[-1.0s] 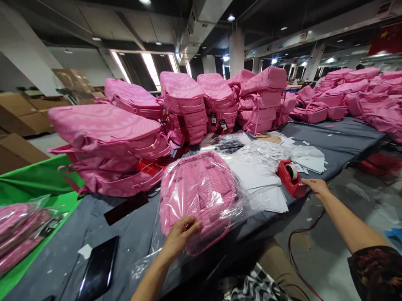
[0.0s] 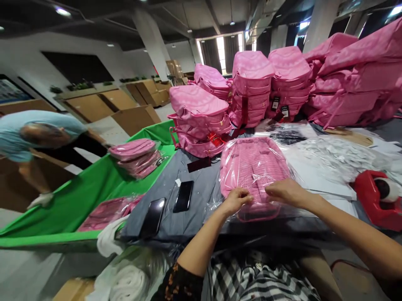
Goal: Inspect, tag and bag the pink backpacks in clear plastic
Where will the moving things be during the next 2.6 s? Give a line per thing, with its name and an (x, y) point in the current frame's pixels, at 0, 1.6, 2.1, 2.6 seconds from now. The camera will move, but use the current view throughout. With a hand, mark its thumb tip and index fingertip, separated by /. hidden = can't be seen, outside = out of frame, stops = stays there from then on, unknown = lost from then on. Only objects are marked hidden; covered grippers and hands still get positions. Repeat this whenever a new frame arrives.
left hand: (256, 196)/(248, 203) (233, 197)/(233, 198) stops

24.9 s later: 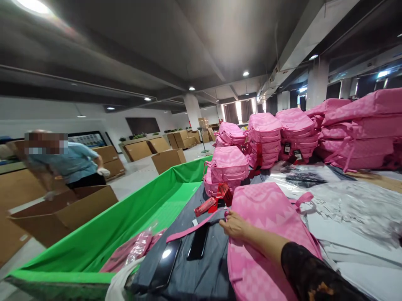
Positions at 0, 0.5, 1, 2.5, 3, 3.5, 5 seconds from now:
pink patterned backpack: (270, 234) (274, 235) (287, 244) (274, 221) (274, 235) (281, 229) (270, 229)
right hand: (225, 229)/(224, 231) outside (326, 230)/(326, 235) (342, 283)/outside unknown

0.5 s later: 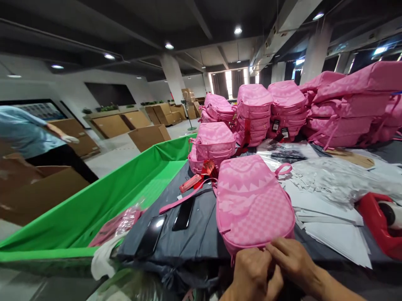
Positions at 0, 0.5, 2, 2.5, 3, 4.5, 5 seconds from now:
pink patterned backpack: (252, 205) (263, 212) (254, 192) (253, 204) (259, 199) (250, 199) (229, 204)
left hand: (271, 262)/(272, 265) (272, 255)/(275, 245) (307, 235)/(300, 237) (293, 268)/(293, 262) (291, 264)/(288, 265) (205, 264)/(203, 255) (220, 239)/(216, 227)
right hand: (270, 254)/(264, 255) (299, 198)/(297, 202) (303, 236)/(301, 253) unknown

